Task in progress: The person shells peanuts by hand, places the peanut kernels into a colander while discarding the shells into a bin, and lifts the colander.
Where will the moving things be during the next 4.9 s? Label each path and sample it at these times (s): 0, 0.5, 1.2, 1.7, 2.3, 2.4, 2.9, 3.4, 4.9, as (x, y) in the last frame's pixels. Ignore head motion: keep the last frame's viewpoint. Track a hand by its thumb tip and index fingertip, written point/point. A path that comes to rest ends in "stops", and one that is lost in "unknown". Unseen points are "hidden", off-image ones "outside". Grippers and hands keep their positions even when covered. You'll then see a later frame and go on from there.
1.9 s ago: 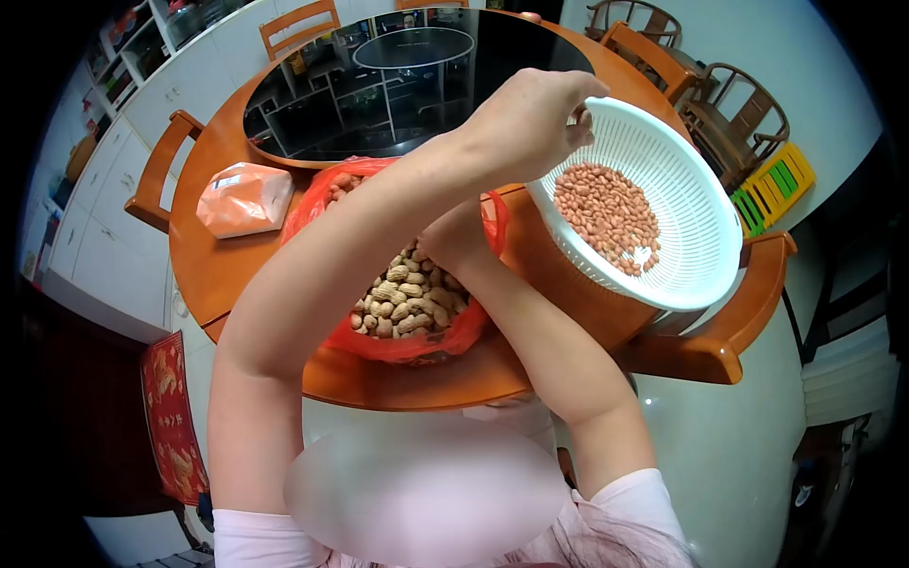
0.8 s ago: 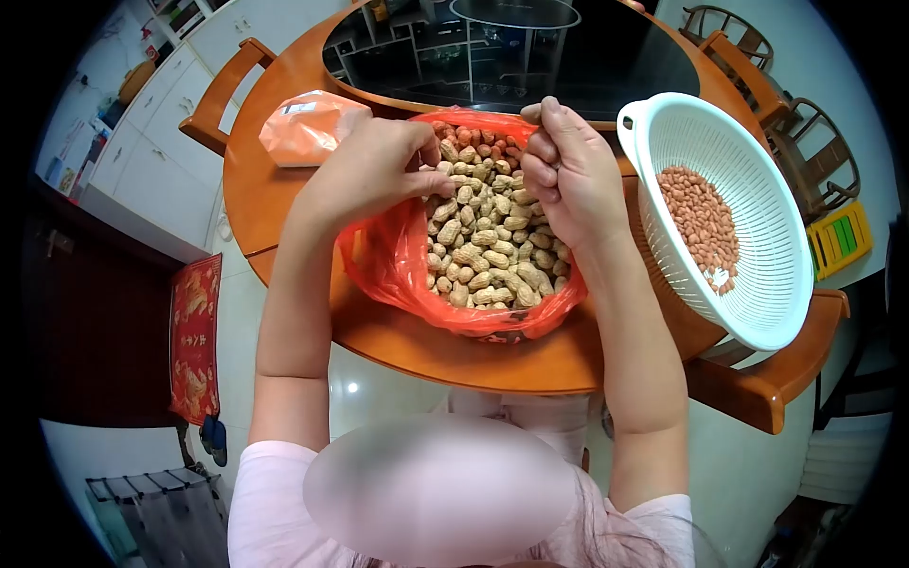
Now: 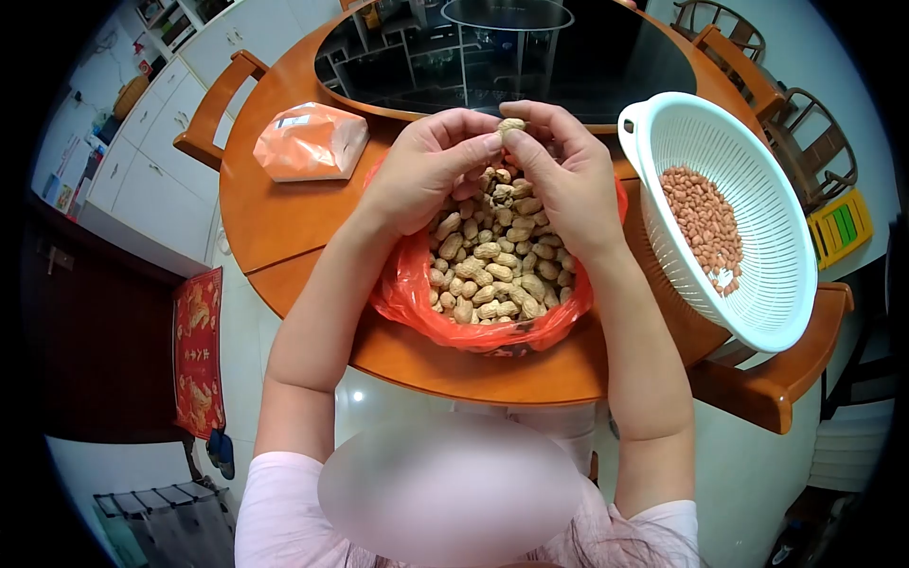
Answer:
peanut pod: (511, 126) (501, 129) (508, 129) (501, 134) (500, 133) (502, 133) (498, 101) (705, 128) hidden
handful of empty peanut shells: hidden (536, 150) (551, 151) (540, 157) hidden hidden hidden hidden (551, 171)
left hand: (493, 138)/(506, 130) (482, 127)/(492, 112) (482, 125)/(504, 136) (481, 130)/(504, 130) (477, 121)/(509, 127) (475, 121)/(507, 126) (465, 79)/(499, 81) (716, 154)/(712, 125) (458, 122)/(457, 124)
right hand: (514, 135)/(508, 115) (502, 145)/(512, 125) (514, 138)/(513, 128) (505, 143)/(507, 137) (522, 123)/(509, 116) (533, 118)/(517, 109) (549, 116)/(534, 117) (555, 120)/(541, 122) (547, 113)/(527, 125)

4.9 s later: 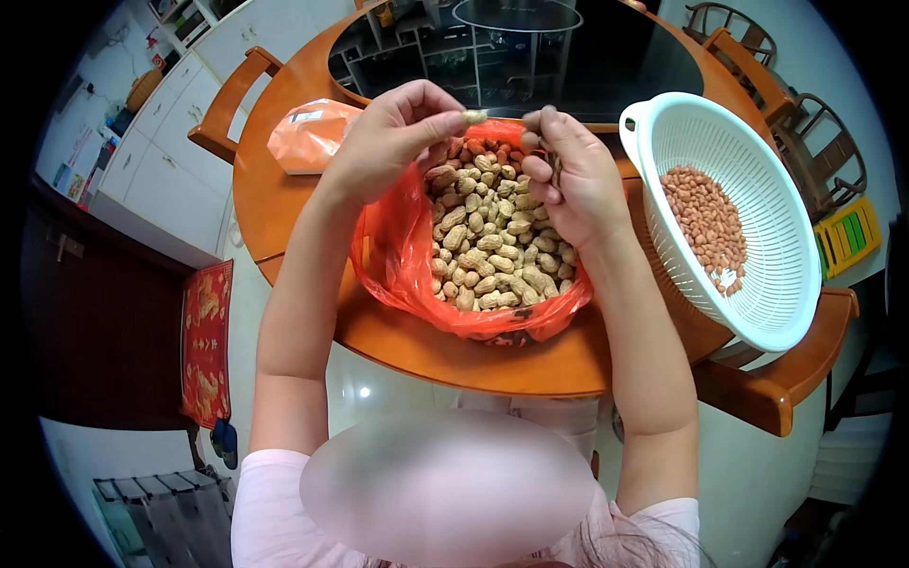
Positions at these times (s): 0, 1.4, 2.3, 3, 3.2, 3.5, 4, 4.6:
peanut pod: (474, 115) (512, 124) (515, 135) (507, 128) (499, 131) (619, 74) hidden hidden
handful of empty peanut shells: (552, 166) (551, 147) hidden hidden hidden hidden hidden (553, 161)
left hand: (463, 118)/(463, 120) (491, 118)/(501, 123) (498, 116)/(498, 122) (485, 115)/(500, 123) (482, 117)/(499, 124) (603, 44)/(605, 58) (746, 179)/(746, 168) (572, 114)/(569, 111)
right hand: (549, 110)/(530, 121) (516, 135)/(517, 119) (531, 120)/(516, 114) (540, 112)/(529, 98) (555, 106)/(541, 96) (535, 122)/(529, 130) (526, 126)/(524, 126) (593, 98)/(531, 109)

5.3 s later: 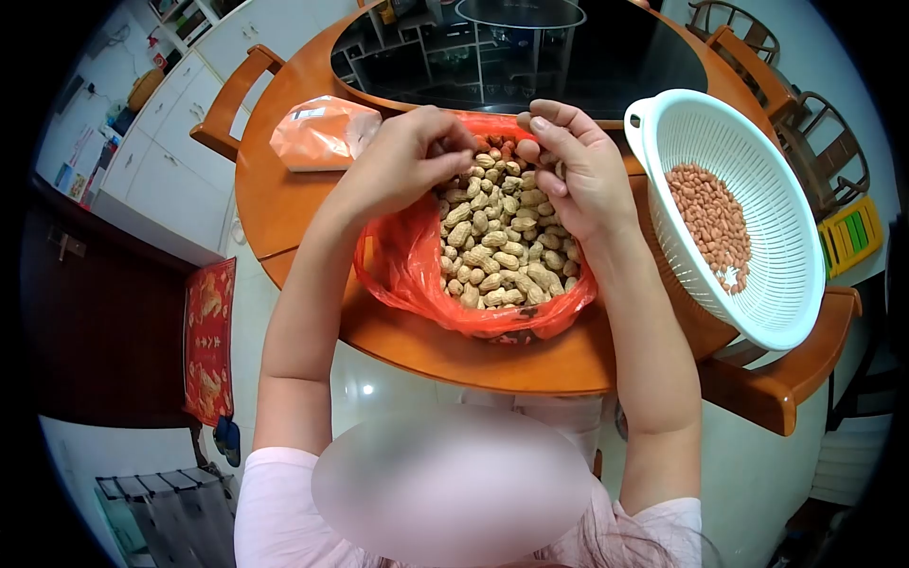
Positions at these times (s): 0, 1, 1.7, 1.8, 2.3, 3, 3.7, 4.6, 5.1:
handful of empty peanut shells: (558, 169) (554, 145) hidden hidden hidden hidden hidden hidden hidden
left hand: (470, 159)/(471, 146) (495, 112)/(504, 126) (497, 107)/(503, 126) (498, 109)/(500, 125) (498, 116)/(502, 129) (496, 112)/(494, 123) (498, 112)/(496, 124) (504, 114)/(512, 123) (513, 124)/(499, 130)
right hand: (540, 110)/(539, 113) (516, 132)/(516, 107) (516, 132)/(520, 131) (516, 136)/(518, 131) (510, 136)/(506, 129) (513, 139)/(520, 138) (515, 132)/(510, 136) (526, 124)/(518, 116) (524, 128)/(519, 126)

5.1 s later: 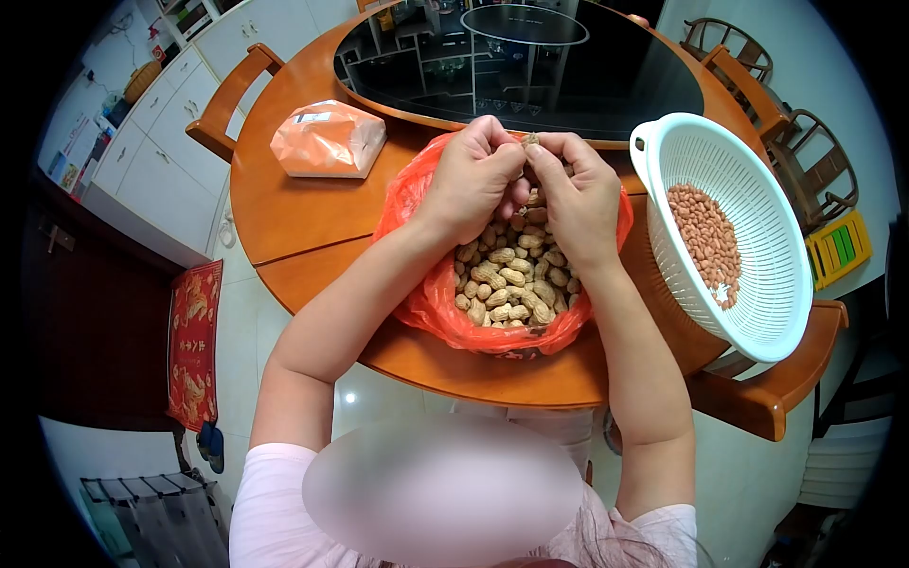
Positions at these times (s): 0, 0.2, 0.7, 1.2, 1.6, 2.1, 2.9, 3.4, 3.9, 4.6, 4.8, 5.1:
red plastic bag of peanuts: (503, 248) (503, 248) (503, 248) (503, 248) (503, 248) (503, 248) (503, 248) (503, 248) (495, 248) (521, 236) stops
peanut pod: (530, 141) (528, 141) (541, 135) (709, 125) (787, 201) hidden hidden hidden hidden hidden hidden hidden
handful of empty peanut shells: hidden hidden (564, 181) (704, 215) (793, 252) (644, 447) (649, 429) hidden hidden hidden hidden hidden
left hand: (528, 143)/(512, 148) (525, 146)/(510, 149) (512, 141)/(520, 133) (490, 121)/(505, 124) (513, 133)/(534, 134) (663, 451)/(682, 446) (668, 440)/(677, 432) (548, 308)/(562, 295) (461, 298)/(456, 217) (481, 296)/(468, 233) (466, 278)/(446, 234) (490, 193)/(485, 183)
right hand: (537, 148)/(531, 145) (534, 149)/(530, 150) (558, 132)/(534, 127) (720, 137)/(708, 127) (803, 205)/(781, 186) (665, 402)/(654, 386) (671, 422)/(660, 416) (637, 431)/(631, 432) (561, 292)/(567, 260) (563, 250)/(554, 193) (548, 226)/(553, 193) (533, 212)/(540, 200)

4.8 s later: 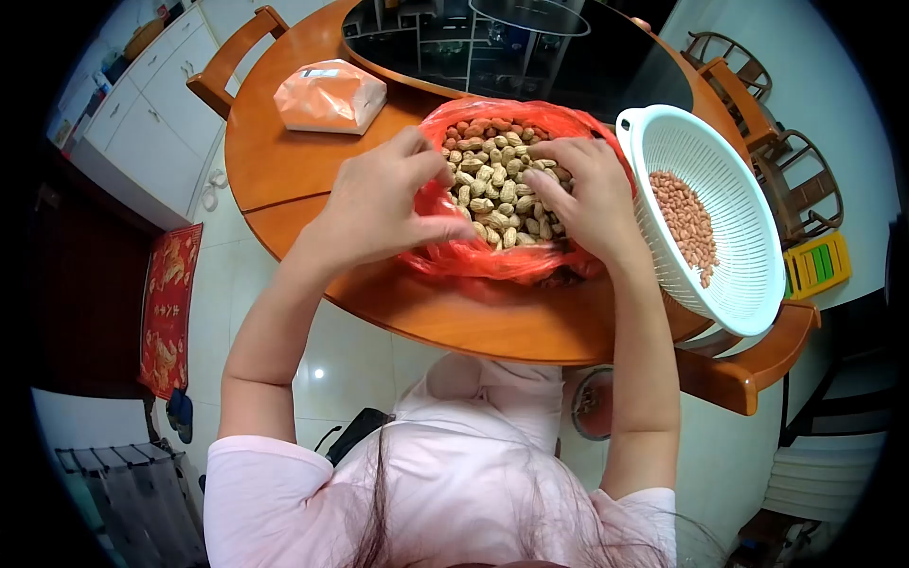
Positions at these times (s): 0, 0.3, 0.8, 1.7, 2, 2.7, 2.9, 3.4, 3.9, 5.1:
peanut pod: hidden hidden hidden (569, 127) (529, 93) (539, 115) (538, 115) (534, 117) (531, 121) (552, 85)
left hand: (457, 220)/(441, 179) (486, 144)/(483, 136) (511, 167)/(514, 155) (562, 103)/(569, 113) (507, 71)/(516, 74) (528, 103)/(532, 109) (527, 105)/(530, 113) (524, 103)/(524, 113) (524, 104)/(525, 117) (540, 62)/(546, 76)
right hand: (536, 182)/(543, 154) (523, 170)/(530, 161) (614, 394)/(617, 387) (589, 144)/(595, 126) (530, 102)/(531, 84) (538, 125)/(544, 120) (535, 124)/(543, 122) (532, 124)/(542, 121) (532, 131)/(545, 127) (541, 123)/(542, 119)

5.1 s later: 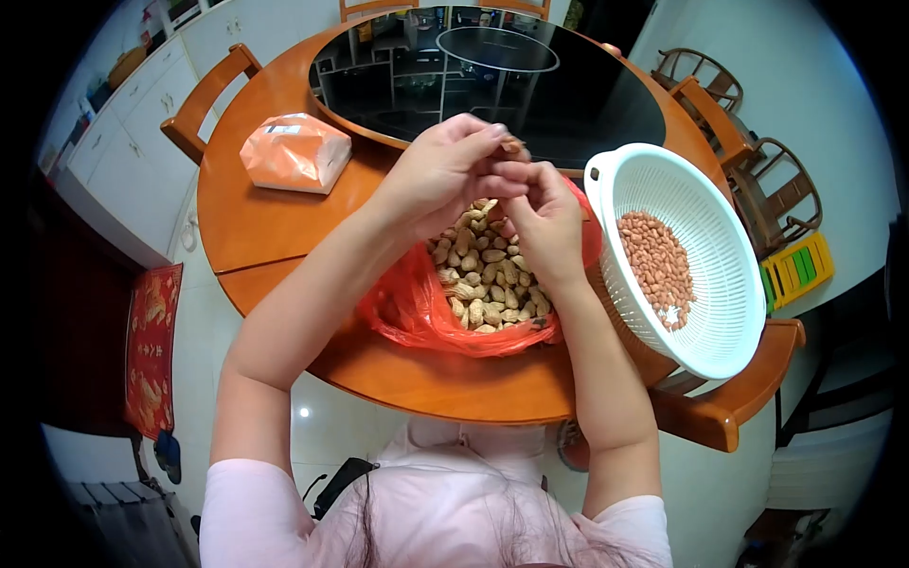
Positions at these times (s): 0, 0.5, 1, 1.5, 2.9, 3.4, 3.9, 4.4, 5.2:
peanut pod: (513, 146) (521, 177) (528, 205) hidden hidden hidden hidden hidden hidden
left hand: (500, 123)/(507, 137) (666, 164)/(656, 161) (530, 165)/(529, 156) (477, 201)/(475, 190) (507, 167)/(511, 188) (506, 157)/(511, 194) (501, 165)/(504, 190) (504, 159)/(512, 208) (500, 159)/(522, 185)
right hand: (504, 185)/(505, 179) (515, 188)/(508, 187) (560, 159)/(516, 169) (526, 167)/(507, 180) (523, 180)/(523, 177) (516, 186)/(516, 176) (510, 189)/(509, 173) (521, 193)/(522, 189) (550, 167)/(519, 165)

